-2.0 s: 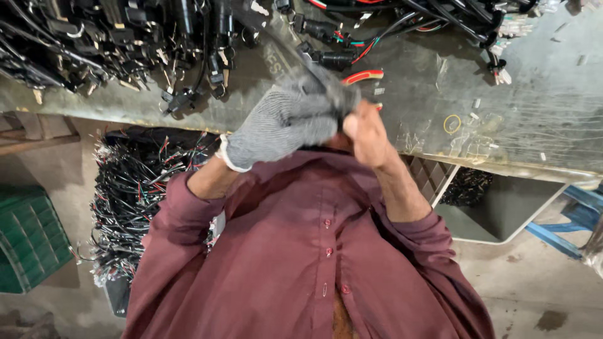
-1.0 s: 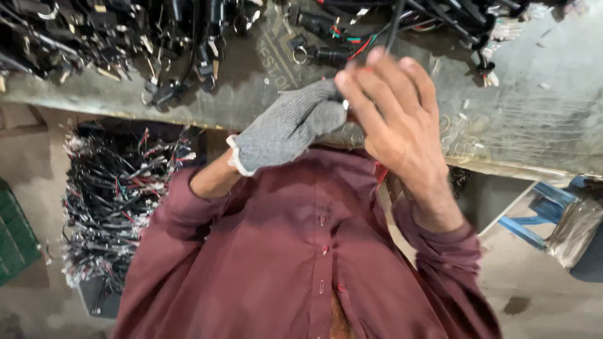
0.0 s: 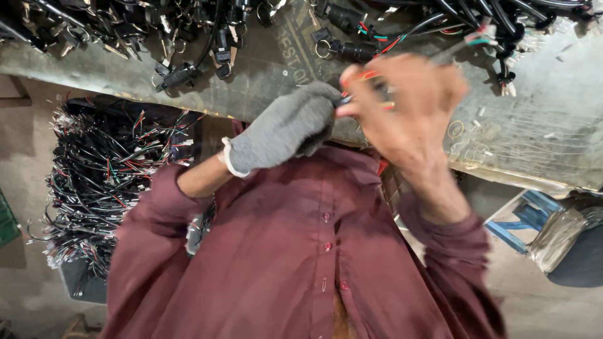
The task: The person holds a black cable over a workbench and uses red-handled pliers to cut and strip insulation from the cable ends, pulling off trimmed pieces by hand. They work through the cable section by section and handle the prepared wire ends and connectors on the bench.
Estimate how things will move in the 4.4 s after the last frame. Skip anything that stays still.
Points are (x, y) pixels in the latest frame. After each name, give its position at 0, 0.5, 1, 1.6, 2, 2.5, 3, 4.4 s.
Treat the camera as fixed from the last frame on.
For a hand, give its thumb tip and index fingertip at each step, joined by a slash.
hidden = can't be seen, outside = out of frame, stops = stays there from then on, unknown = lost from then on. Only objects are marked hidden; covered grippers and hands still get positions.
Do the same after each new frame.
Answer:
red-handled pliers: (367, 77) (365, 87) (372, 110) (376, 126) (379, 137) (382, 143) (367, 127) (419, 75)
black ignition switch cable: (391, 80) (364, 51) (401, 92) (393, 93) (400, 96) (399, 130) (391, 87) hidden
left hand: (327, 117)/(339, 105) (314, 81)/(336, 73) (331, 127)/(337, 98) (344, 140)/(350, 88) (331, 140)/(349, 102) (356, 163)/(373, 111) (335, 133)/(346, 87) (297, 44)/outside
right hand: (360, 106)/(370, 87) (357, 108)/(374, 88) (345, 107)/(360, 96) (351, 119)/(364, 106) (347, 130)/(372, 129) (344, 121)/(362, 115) (346, 129)/(359, 119) unknown

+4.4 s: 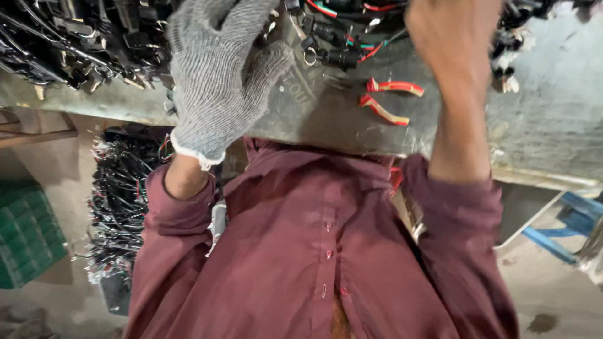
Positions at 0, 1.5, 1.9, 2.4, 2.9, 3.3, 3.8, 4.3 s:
black ignition switch cable: hidden (408, 185) (354, 120) (284, 96) (324, 83) (339, 74) (373, 73) (304, 114)
left hand: (287, 60)/outside (395, 209)/(404, 190) (364, 131)/(371, 131) (342, 118)/(337, 84) (362, 130)/(357, 52) (353, 121)/(349, 48) (362, 123)/(362, 59) (342, 161)/(352, 143)

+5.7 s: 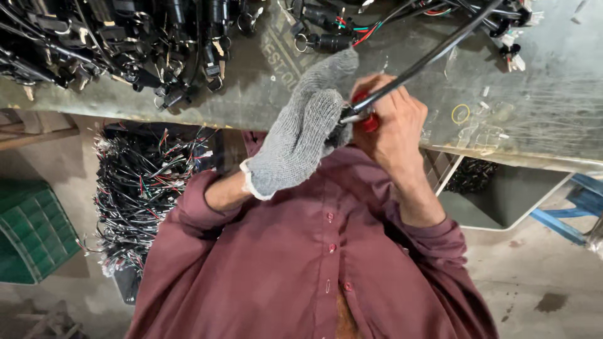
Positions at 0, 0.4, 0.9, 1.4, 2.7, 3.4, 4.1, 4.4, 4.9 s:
red-handled pliers: (366, 113) (365, 109) (363, 123) (357, 118) (362, 94) stops
black ignition switch cable: (400, 79) (371, 75) (374, 75) (374, 75) hidden hidden hidden hidden hidden
black ignition switch cable: hidden hidden hidden hidden hidden (324, 123) (349, 69) (437, 181) (332, 63)
left hand: (319, 138)/(333, 109) (338, 140)/(333, 82) (327, 132)/(335, 87) (332, 136)/(333, 85) (274, 52)/outside (343, 101)/(354, 82) (353, 138)/(375, 104) (396, 207)/(400, 198) (337, 91)/(354, 67)
right hand: (353, 108)/(364, 93) (355, 115)/(362, 98) (351, 125)/(370, 114) (340, 122)/(358, 109) outside (318, 138)/(328, 106) (354, 162)/(360, 134) (470, 192)/(590, 171) (347, 105)/(350, 72)

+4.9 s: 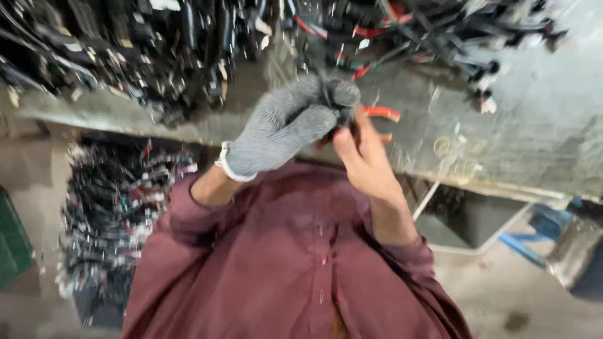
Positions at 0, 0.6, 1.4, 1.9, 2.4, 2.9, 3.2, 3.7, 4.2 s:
red-handled pliers: (379, 117) (379, 117) (379, 117) (379, 117) (379, 117) (398, 124) (377, 137) (371, 142) (369, 148)
black ignition switch cable: (328, 92) (272, 108) (307, 90) (280, 140) (343, 72) (388, 106) (401, 122) (377, 110) (385, 102)
left hand: (334, 119)/(349, 97) (346, 138)/(341, 75) (341, 156)/(339, 112) (334, 185)/(343, 161) (346, 110)/(352, 76) (349, 149)/(359, 118) (357, 173)/(350, 111) (342, 155)/(348, 104) (318, 150)/(334, 119)
right hand: (339, 130)/(342, 100) (353, 131)/(360, 109) (346, 155)/(336, 149) (346, 177)/(325, 133) (350, 124)/(362, 105) (382, 125)/(388, 103) (358, 132)/(366, 124) (352, 135)/(363, 121) (343, 143)/(367, 141)

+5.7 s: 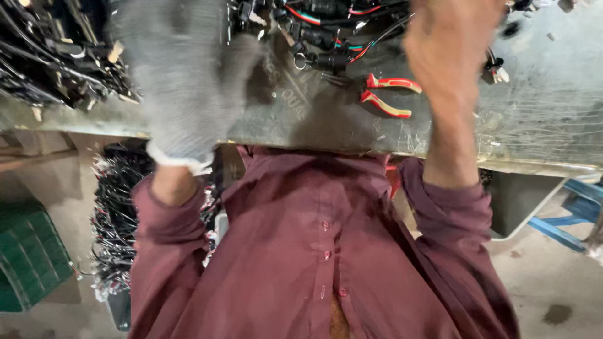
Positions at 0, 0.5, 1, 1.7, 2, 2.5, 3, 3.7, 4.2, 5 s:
red-handled pliers: (376, 91) (376, 91) (376, 91) (376, 91) (376, 91) (376, 91) (376, 91) (376, 91) (376, 91) (372, 107)
black ignition switch cable: hidden (398, 104) (307, 139) (444, 196) (345, 90) (288, 103) (293, 87) (288, 114) (344, 57) (387, 80)
left hand: (245, 46)/outside (362, 158)/(369, 141) (269, 80)/(278, 77) (400, 224)/(408, 206) (331, 127)/(346, 102) (336, 116)/(317, 70) (332, 132)/(342, 95) (341, 170)/(348, 158) (341, 100)/(350, 73) (334, 130)/(337, 104)
right hand: (419, 13)/(416, 10) (429, 86)/(397, 65) (322, 156)/(323, 138) (506, 182)/(534, 154) (520, 61)/(533, 31) (356, 121)/(349, 91) (355, 124)/(353, 97) (354, 158)/(323, 121) (358, 102)/(364, 90) (349, 115)/(365, 108)

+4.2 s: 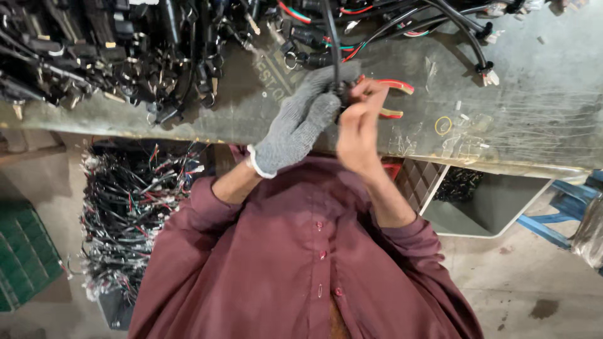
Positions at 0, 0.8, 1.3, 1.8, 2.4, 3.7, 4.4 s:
red-handled pliers: (388, 92) (361, 112) (351, 116) (356, 136) (344, 127) (359, 75) (359, 75)
black ignition switch cable: (336, 57) (379, 82) (370, 88) (376, 97) (362, 82) hidden hidden
left hand: (333, 101)/(342, 73) (325, 131)/(328, 105) (328, 142)/(327, 83) (335, 150)/(332, 98) (322, 139)/(319, 88) (288, 66)/outside (335, 149)/(339, 127)
right hand: (350, 102)/(356, 90) (341, 115)/(357, 109) (340, 123)/(348, 108) (348, 142)/(361, 122) (327, 136)/(347, 122) unknown

